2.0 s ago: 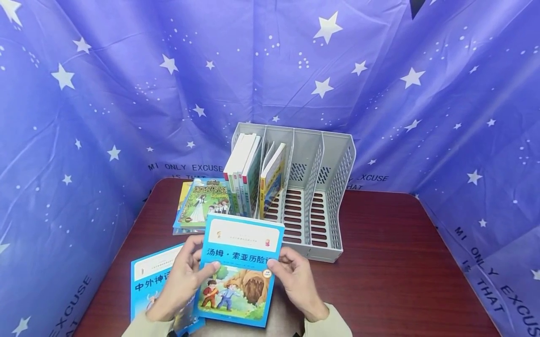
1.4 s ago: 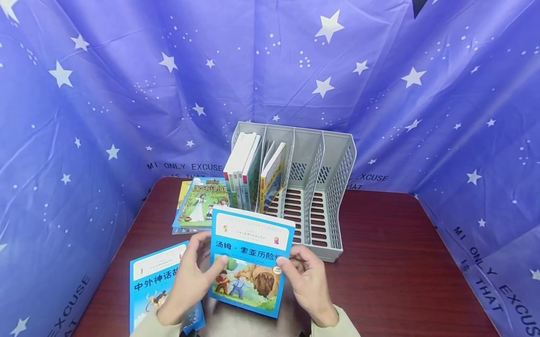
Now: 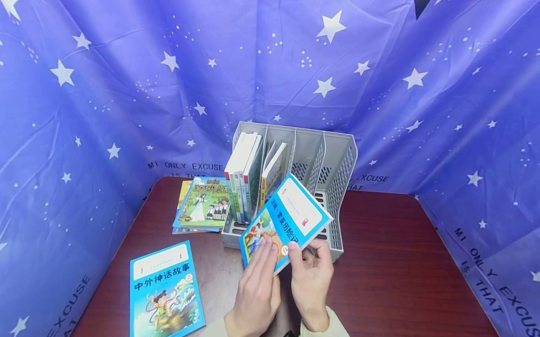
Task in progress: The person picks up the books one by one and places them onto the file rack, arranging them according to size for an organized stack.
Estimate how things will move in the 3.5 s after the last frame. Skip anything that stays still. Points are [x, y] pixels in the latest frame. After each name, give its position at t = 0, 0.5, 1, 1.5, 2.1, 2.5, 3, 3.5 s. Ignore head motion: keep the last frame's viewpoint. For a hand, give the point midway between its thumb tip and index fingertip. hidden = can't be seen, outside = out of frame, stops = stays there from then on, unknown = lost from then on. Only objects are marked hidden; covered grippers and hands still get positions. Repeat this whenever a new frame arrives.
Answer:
blue Tom Sawyer book: [285, 225] [292, 226] [288, 244] [287, 258] [283, 256] [291, 240] [296, 225] [291, 211]
left hand: [282, 260] [270, 254] [260, 255] [257, 259] [255, 253] [247, 252] [202, 269] [153, 289]
right hand: [304, 243] [310, 238] [343, 222] [330, 238] [323, 242] [325, 233] [327, 213] [319, 193]

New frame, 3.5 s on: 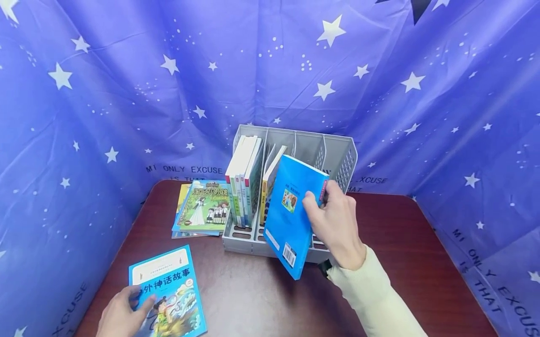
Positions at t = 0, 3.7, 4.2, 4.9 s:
blue Tom Sawyer book: [294, 214] [274, 173] [278, 172] [278, 172]
blue mythology stories book: [166, 296] [165, 287] [196, 273] [224, 275]
left hand: [152, 295] [151, 302] [178, 285] [204, 281]
right hand: [322, 196] [280, 191] [272, 209] [259, 232]

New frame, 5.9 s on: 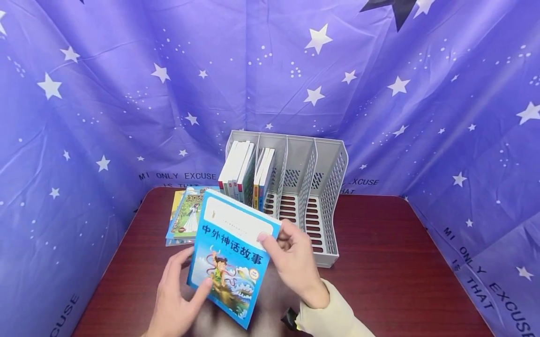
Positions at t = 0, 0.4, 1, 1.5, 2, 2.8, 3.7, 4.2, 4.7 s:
blue mythology stories book: [231, 256] [241, 237] [245, 234] [252, 239] [248, 243] [259, 263] [265, 274] [289, 250] [290, 226]
left hand: [209, 262] [243, 274] [242, 271] [233, 271] [225, 268] [230, 277] [239, 278] [232, 282] [208, 266]
right hand: [267, 236] [272, 223] [268, 222] [271, 227] [288, 228] [298, 249] [289, 262] [309, 230] [308, 202]

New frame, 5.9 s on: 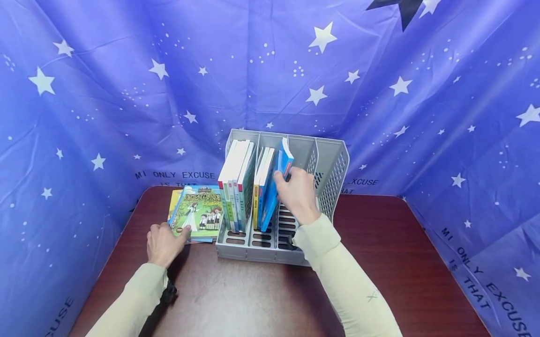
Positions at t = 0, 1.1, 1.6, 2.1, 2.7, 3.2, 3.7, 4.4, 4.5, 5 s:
blue mythology stories book: [277, 184] [269, 183] [269, 183] [266, 181] [269, 181] [275, 180] stops
green illustrated book: [198, 212] [198, 212] [200, 211] [199, 210] [198, 210] [189, 210] [171, 224] [208, 241] [217, 244] [240, 253]
left hand: [183, 230] [191, 231] [194, 231] [191, 229] [186, 223] [177, 227] [155, 247] [182, 265] [190, 266] [210, 268]
right hand: [287, 178] [272, 198] [273, 202] [271, 195] [276, 197] [282, 204] [283, 216] [272, 228] [273, 227] [279, 231]

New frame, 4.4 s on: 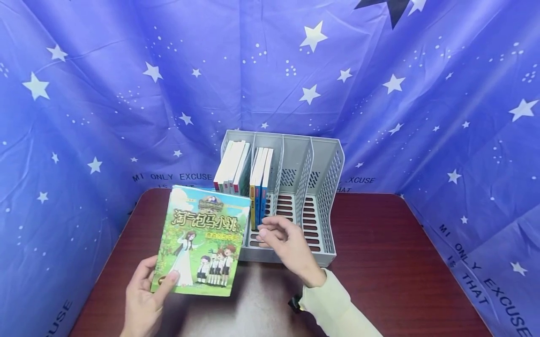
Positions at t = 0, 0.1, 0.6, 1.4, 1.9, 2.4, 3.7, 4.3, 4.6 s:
green illustrated book: [202, 242] [211, 244] [234, 253] [249, 248] [254, 239] [263, 242] [270, 258] [270, 263] [273, 265]
left hand: [179, 266] [186, 267] [206, 269] [218, 255] [266, 273] [260, 278] [242, 273] stops
right hand: [268, 228] [269, 227] [274, 230] [290, 233] [294, 230] [291, 240] [327, 229] [311, 247] [309, 248]

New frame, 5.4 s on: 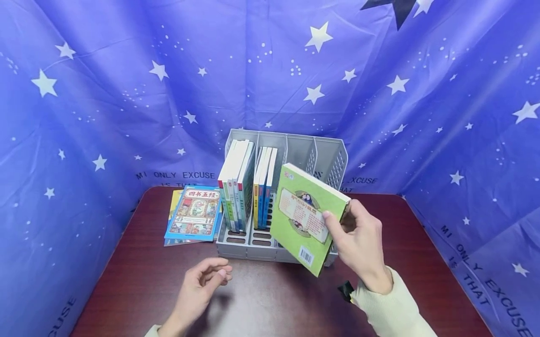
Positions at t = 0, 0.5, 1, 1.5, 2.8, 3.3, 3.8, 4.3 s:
green illustrated book: [308, 217] [308, 199] [298, 195] [293, 185] [286, 183] [287, 184] stops
blue Chinese classics book: [195, 213] [195, 213] [195, 213] [195, 213] [196, 212] [194, 212] [190, 212] [182, 218]
left hand: [234, 269] [220, 266] [211, 263] [204, 256] [185, 233] [181, 230] [175, 230] [166, 242]
right hand: [338, 216] [331, 199] [314, 193] [305, 188] [289, 192] [288, 193] [293, 193] [300, 194]

